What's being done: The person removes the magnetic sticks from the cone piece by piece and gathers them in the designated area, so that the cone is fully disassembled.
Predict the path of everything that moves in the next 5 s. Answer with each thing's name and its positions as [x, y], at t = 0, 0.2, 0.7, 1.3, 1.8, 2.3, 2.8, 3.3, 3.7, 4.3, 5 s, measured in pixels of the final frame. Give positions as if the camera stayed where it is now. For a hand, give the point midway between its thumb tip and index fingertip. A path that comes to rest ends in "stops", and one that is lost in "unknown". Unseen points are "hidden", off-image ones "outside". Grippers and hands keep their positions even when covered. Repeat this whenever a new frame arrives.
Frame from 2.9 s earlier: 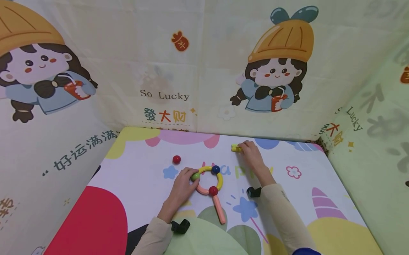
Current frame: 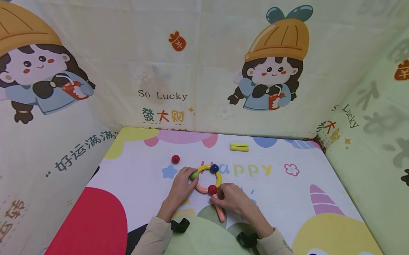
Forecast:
pink straight magnetic stick: [219, 208] [220, 208] [222, 196] [222, 187] [222, 184] [222, 184] [221, 184] [221, 184] [221, 183] [224, 184] [226, 183]
yellow curved magnetic stick: [219, 178] [219, 178] [215, 176] [207, 171] stops
blue magnetic ball: [214, 169] [214, 169] [206, 167] [195, 169] stops
chain of curved magnetic sticks and balls: [195, 176] [194, 176] [192, 182] [192, 190] [192, 192] [190, 175] [187, 179] stops
left hand: [198, 176] [197, 176] [195, 181] [196, 190] [197, 192] [205, 189] [212, 185] stops
right hand: [214, 202] [215, 202] [218, 196] [218, 188] [218, 185] [217, 185] [216, 185] [216, 185] [217, 185] [222, 187] [227, 187]

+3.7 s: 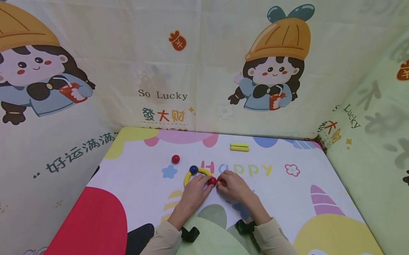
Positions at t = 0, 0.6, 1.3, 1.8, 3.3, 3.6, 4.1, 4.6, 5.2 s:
pink straight magnetic stick: [222, 184] [224, 185] [226, 185] [230, 173] [236, 154] [236, 153] [235, 152] [239, 153] [239, 153]
right hand: [217, 186] [222, 187] [227, 188] [231, 175] [239, 154] [239, 154] [238, 153] [233, 155] [224, 164]

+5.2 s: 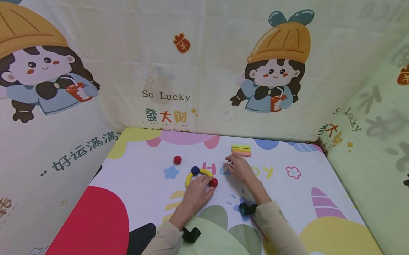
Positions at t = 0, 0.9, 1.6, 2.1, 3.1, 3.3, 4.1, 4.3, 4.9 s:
yellow curved magnetic stick: [207, 172] [214, 175] [213, 173] [213, 173] [214, 171] [215, 171] [219, 169] stops
blue magnetic ball: [195, 171] [206, 167] [205, 168] [206, 167] [206, 166] [206, 166] [210, 167] stops
left hand: [214, 186] [214, 190] [216, 188] [216, 189] [216, 195] [213, 195] [197, 202] [192, 201] [180, 198]
right hand: [225, 164] [216, 175] [213, 177] [214, 177] [214, 175] [215, 175] [219, 173] stops

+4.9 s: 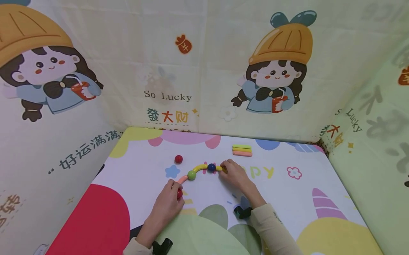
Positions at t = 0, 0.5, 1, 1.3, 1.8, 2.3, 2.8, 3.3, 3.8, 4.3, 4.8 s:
yellow curved magnetic stick: [220, 169] [221, 169] [222, 169] [221, 169] [221, 169] [221, 169] [221, 168] [220, 168] [221, 169] [227, 168] [237, 163]
chain of curved magnetic sticks and balls: [192, 176] [192, 176] [192, 176] [192, 176] [204, 168] [181, 179] stops
left hand: [180, 197] [177, 193] [180, 190] [190, 181] [206, 172] [213, 168] stops
right hand: [221, 172] [222, 171] [221, 171] [221, 171] [219, 170] [219, 170] [216, 169] [217, 170] [220, 171] [226, 170] [237, 165]

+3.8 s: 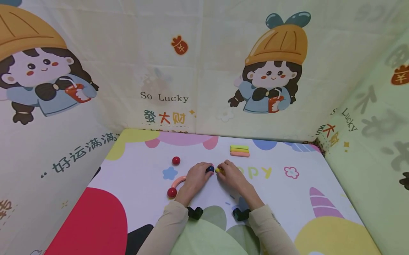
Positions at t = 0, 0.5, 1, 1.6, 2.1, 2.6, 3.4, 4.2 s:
yellow curved magnetic stick: [219, 170] [224, 169] [235, 164] [244, 161] [248, 160] [248, 160] hidden [249, 164]
chain of curved magnetic sticks and balls: [178, 180] [178, 180] [179, 181] [178, 180] [178, 180] [178, 180] [176, 182] [199, 170]
left hand: [212, 170] [212, 171] [212, 171] [212, 171] [212, 171] [212, 170] [205, 169] [198, 172]
right hand: [217, 172] [224, 171] [235, 166] [245, 163] [249, 162] [249, 161] [239, 158] [220, 166]

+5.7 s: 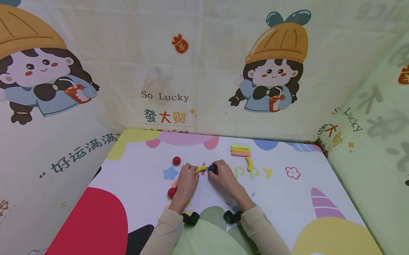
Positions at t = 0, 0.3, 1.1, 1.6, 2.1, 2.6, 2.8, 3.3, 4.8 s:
blue magnetic ball: [213, 169] [213, 169] [218, 165] [230, 158] [246, 154] [256, 154] stops
right hand: [209, 170] [210, 171] [216, 167] [229, 158] [246, 154] [256, 154] [259, 154] [259, 152] [259, 149]

